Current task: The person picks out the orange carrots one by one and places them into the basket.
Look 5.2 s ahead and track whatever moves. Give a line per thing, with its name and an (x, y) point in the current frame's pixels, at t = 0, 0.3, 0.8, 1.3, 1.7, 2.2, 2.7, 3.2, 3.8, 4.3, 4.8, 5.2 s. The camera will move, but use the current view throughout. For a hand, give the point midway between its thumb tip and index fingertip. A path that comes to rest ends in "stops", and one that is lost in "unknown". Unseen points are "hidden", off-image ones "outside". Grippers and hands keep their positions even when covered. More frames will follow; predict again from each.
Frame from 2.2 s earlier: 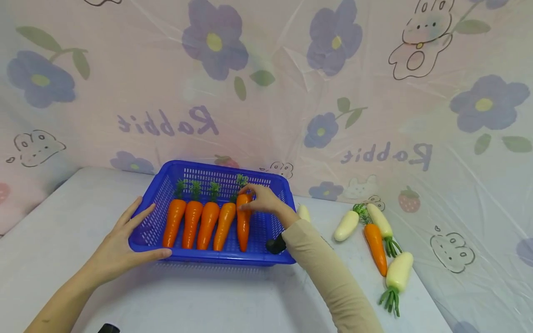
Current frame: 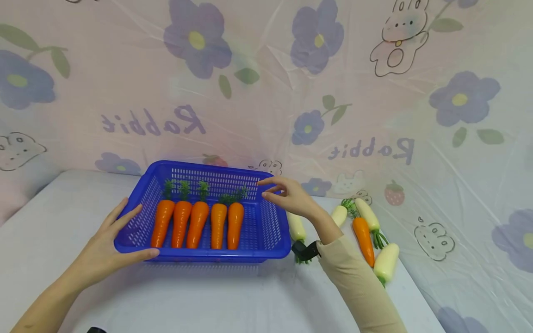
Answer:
orange carrot with green top: (363, 239) (363, 239) (363, 239) (363, 239) (363, 239) (363, 239) (363, 239) (363, 239) (362, 234) (362, 237) (352, 238) (353, 240)
right hand: (262, 191) (277, 191) (295, 194) (311, 201) (322, 206) (332, 213) (338, 220) (343, 223) (352, 225) (356, 225) (354, 227) (355, 229)

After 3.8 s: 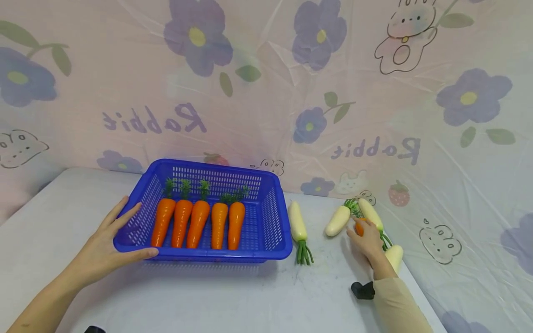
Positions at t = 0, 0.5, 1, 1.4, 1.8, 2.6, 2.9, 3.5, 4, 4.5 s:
orange carrot with green top: (365, 238) (365, 241) (355, 241) (355, 244) (357, 242) (352, 237) (348, 236) (338, 235) (328, 233) (319, 228)
right hand: (355, 226) (359, 226) (357, 228) (357, 230) (360, 226) (356, 220) (350, 219) (338, 217) (327, 216) (318, 211)

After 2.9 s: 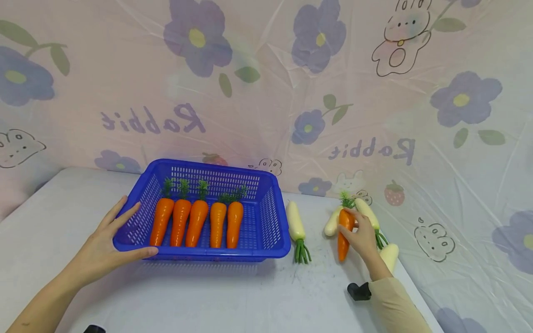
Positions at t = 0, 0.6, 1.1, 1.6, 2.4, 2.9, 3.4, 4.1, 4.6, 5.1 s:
orange carrot with green top: (345, 234) (335, 232) (327, 231) (318, 227) (309, 205) (293, 192) (277, 189) (266, 188) (256, 200) (252, 212)
right hand: (347, 218) (335, 216) (325, 215) (316, 210) (306, 189) (291, 175) (273, 171) (262, 170) (252, 183) (246, 197)

